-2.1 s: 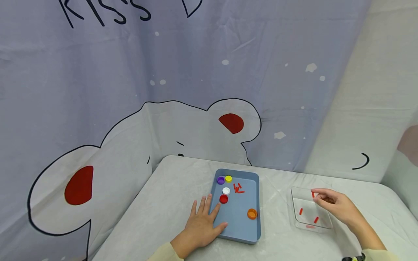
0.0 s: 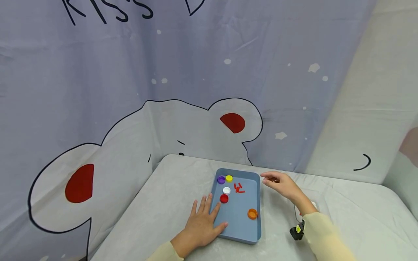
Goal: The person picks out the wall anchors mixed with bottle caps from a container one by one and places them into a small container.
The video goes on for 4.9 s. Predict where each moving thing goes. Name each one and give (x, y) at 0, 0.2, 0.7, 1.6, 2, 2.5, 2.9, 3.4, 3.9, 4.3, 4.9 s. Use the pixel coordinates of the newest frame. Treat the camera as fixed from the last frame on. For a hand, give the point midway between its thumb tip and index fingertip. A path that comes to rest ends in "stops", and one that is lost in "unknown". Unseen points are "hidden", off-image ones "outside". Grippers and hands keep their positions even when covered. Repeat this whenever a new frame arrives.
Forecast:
red wall anchor: (240, 185) (240, 185) (240, 185) (240, 185) (240, 185) (240, 185) (240, 185) (241, 184) (246, 175) (258, 180) (274, 185)
right hand: (259, 177) (255, 177) (248, 178) (238, 183) (238, 184) (238, 185) (237, 185) (238, 183) (245, 178) (257, 181) (272, 185)

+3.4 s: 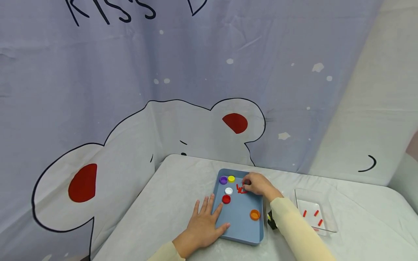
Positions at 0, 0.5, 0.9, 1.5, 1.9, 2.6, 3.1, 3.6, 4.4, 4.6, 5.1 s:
red wall anchor: (244, 185) (249, 176) (261, 181) (277, 186) (288, 189) (305, 195) (312, 195) (310, 205) stops
right hand: (240, 184) (247, 178) (259, 182) (274, 186) (285, 189) (300, 194) (307, 194) (307, 192) (279, 187) (274, 187) (264, 185)

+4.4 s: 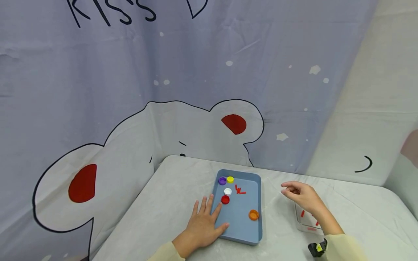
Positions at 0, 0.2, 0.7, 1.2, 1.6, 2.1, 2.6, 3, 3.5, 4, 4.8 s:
red wall anchor: (239, 190) (239, 190) (239, 190) (239, 190) (239, 190) (239, 190) (239, 190) (239, 190) (239, 189) (240, 188) (243, 180)
right hand: (278, 187) (272, 187) (262, 185) (253, 185) (247, 184) (241, 184) (237, 188) (237, 190) (237, 191) (237, 190) (240, 181)

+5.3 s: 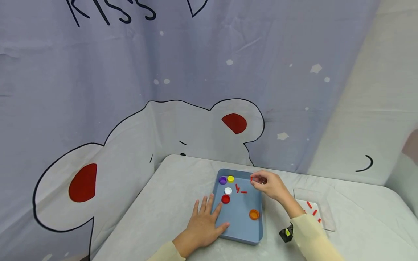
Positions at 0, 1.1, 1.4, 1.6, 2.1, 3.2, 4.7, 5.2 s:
red wall anchor: (251, 179) (285, 187) (293, 190) (298, 191) (311, 196) (309, 215) stops
right hand: (249, 180) (280, 187) (288, 189) (293, 191) (305, 195) (298, 193) (254, 182) (243, 182)

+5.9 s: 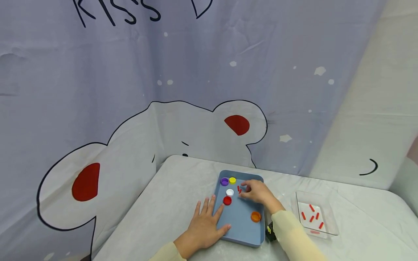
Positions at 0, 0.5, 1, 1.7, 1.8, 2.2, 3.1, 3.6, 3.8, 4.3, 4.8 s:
red wall anchor: (240, 191) (240, 191) (240, 190) (242, 184) (244, 182) (251, 183) (271, 188) (285, 190) (291, 192) (304, 194) (310, 195)
right hand: (237, 190) (237, 191) (237, 191) (239, 184) (240, 183) (247, 184) (267, 188) (280, 190) (286, 191) (299, 193) (305, 195)

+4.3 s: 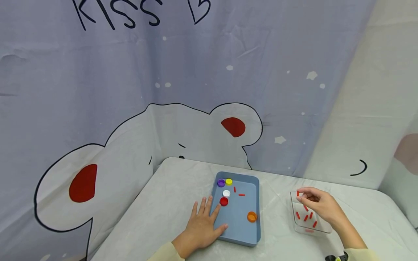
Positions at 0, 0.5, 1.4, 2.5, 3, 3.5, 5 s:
red wall anchor: (298, 194) (304, 194) (300, 210) stops
right hand: (293, 193) (299, 194) (288, 189) (256, 181) (246, 181) (238, 182) (232, 189)

